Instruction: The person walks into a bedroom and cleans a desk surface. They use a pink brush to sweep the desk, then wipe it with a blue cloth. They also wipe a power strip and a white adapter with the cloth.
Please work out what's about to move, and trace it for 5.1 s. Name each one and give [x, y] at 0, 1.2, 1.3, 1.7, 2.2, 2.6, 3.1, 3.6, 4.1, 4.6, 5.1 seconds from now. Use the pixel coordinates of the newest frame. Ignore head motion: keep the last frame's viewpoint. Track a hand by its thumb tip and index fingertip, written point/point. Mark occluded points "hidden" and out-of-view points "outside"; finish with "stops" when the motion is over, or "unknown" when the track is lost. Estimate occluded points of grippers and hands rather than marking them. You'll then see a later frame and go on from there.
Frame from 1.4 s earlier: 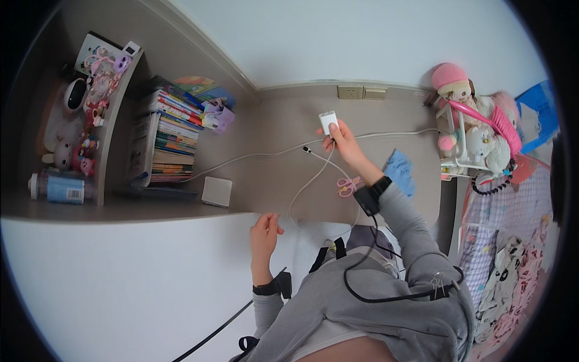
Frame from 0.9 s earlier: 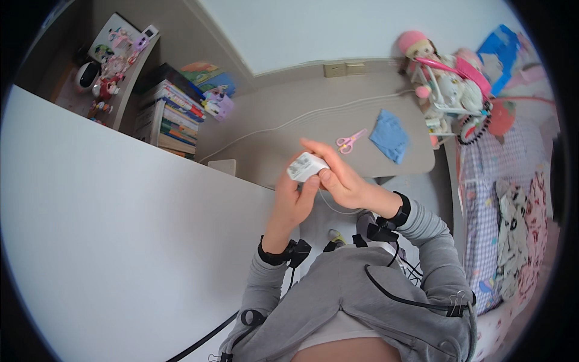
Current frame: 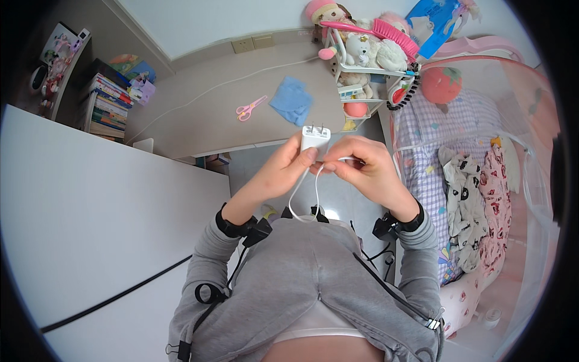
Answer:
white charger with cable: [315, 141] [300, 170] [267, 152] [251, 137] [294, 162] [277, 168] [296, 198] [266, 170] [178, 155] [263, 185] [240, 191]
left hand: [311, 145]/[320, 136] [307, 185]/[305, 147] [272, 172]/[283, 140] [246, 138]/[257, 141] [291, 166]/[290, 155] [276, 174]/[280, 163] [293, 205]/[301, 187] [269, 179]/[271, 147] [181, 155]/[195, 153] [268, 191]/[275, 179] [244, 204]/[244, 180]
right hand: [330, 167]/[329, 160] [320, 164]/[316, 163] [304, 173]/[303, 172] [304, 219]/[292, 216] [289, 208]/[295, 201] [306, 201]/[308, 194] [311, 203]/[315, 195] [288, 176]/[286, 178] [288, 208]/[288, 207] [267, 199]/[270, 190] [250, 184]/[255, 179]

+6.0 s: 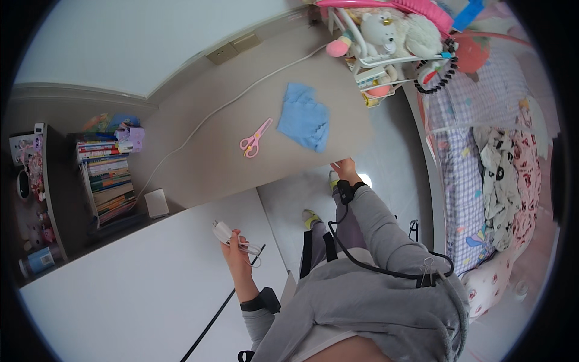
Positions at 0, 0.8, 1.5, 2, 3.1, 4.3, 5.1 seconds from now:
white charger with cable: [224, 233] [219, 243] [239, 227] [304, 179] [327, 172] hidden hidden
desk drawer with white front: hidden [329, 157] [321, 179] [321, 186] [321, 181] hidden hidden
pink scissors: [254, 139] [254, 139] [254, 139] [254, 139] [254, 139] [259, 135] [137, 149]
blue cloth: [304, 118] [304, 118] [304, 118] [304, 118] [304, 118] [301, 118] [197, 100]
left hand: [233, 234]/[228, 229] [228, 244]/[225, 239] [250, 230]/[245, 225] [308, 190]/[302, 179] [308, 194]/[305, 175] [265, 151]/[255, 139] [144, 148]/[140, 150]
right hand: [341, 151]/[337, 150] [354, 146]/[334, 144] [374, 181]/[376, 174] [337, 210]/[341, 196] [335, 200]/[335, 184] [321, 145]/[318, 123] [216, 110]/[206, 98]

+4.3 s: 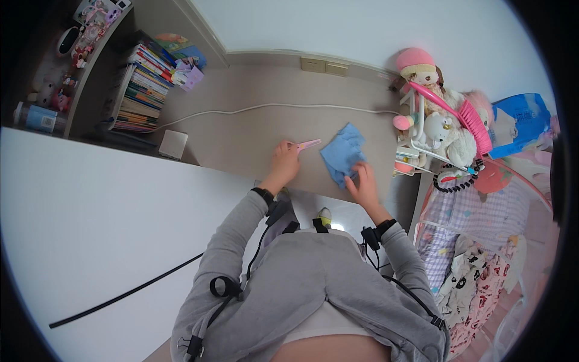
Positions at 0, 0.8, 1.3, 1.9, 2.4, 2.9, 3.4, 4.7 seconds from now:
pink scissors: [301, 146] [189, 87] [181, 71] [179, 68] stops
blue cloth: [344, 154] [268, 84] [267, 83] [266, 81] [265, 81] [266, 81] [266, 81] [175, 107]
left hand: [296, 161]/[295, 146] [196, 91]/[191, 90] [182, 73]/[174, 73] [188, 69]/[179, 63] [189, 84]/[175, 85] [184, 84]/[171, 86] [214, 116]/[194, 117] [225, 146]/[210, 141]
right hand: [344, 183]/[351, 166] [276, 103]/[275, 88] unknown

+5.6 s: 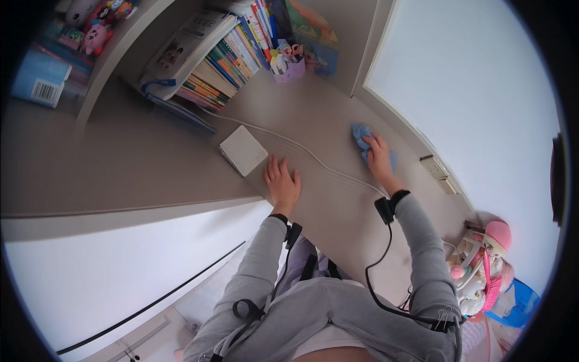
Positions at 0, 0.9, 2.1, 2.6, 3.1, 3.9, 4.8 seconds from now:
blue cloth: [368, 145] [315, 133] [326, 235] [410, 271] [358, 177] [406, 283] [384, 179]
long white power cord: [326, 167] [326, 167] [326, 167] [326, 167] [326, 167] [326, 167] [335, 194]
left hand: [295, 173]/[283, 159] [266, 164]/[241, 163] [288, 237]/[283, 220] [310, 197]/[300, 177] [286, 192]/[279, 170] [350, 182]/[351, 163] [330, 180]/[323, 178]
right hand: [367, 155]/[360, 140] [313, 143]/[310, 125] [325, 250]/[315, 247] [405, 272]/[415, 264] [340, 179]/[352, 167] [389, 287]/[401, 283] [384, 190]/[388, 176]

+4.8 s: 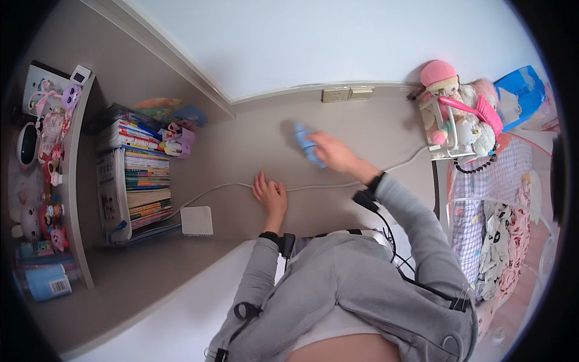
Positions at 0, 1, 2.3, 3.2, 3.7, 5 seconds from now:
blue cloth: [308, 145] [372, 133] [409, 133] [377, 92] [305, 102] [394, 95]
long white power cord: [294, 189] [299, 196] [296, 187] [306, 193] [312, 193] [296, 189]
left hand: [280, 184]/[276, 187] [278, 187]/[274, 190] [280, 170]/[276, 172] [283, 173]/[279, 173] [287, 173]/[284, 173] [281, 172]/[277, 172]
right hand: [316, 151]/[309, 139] [364, 140]/[363, 125] [404, 131]/[414, 124] [377, 101]/[378, 90] [300, 110]/[294, 97] [398, 100]/[396, 91]

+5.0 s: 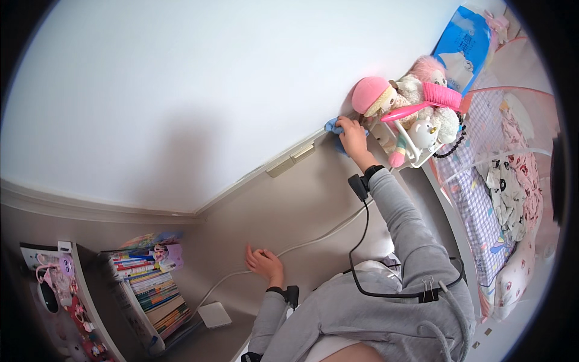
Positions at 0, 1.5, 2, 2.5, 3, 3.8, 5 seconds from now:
blue cloth: [338, 131] [323, 172] [330, 168] [237, 215] [281, 212] [393, 200] [254, 287]
long white power cord: [291, 250] [294, 248] [289, 250] [282, 254] [284, 252] [266, 208] [252, 229]
left hand: [266, 251]/[262, 252] [264, 250]/[261, 252] [268, 250]/[264, 251] [273, 250]/[269, 251] [270, 247]/[266, 248] [245, 223]/[241, 224] [251, 308]/[246, 302]
right hand: [344, 134]/[338, 126] [325, 176]/[320, 162] [326, 177]/[326, 160] [242, 230]/[231, 223] [296, 215]/[279, 214] [392, 203]/[395, 188] [267, 301]/[256, 300]

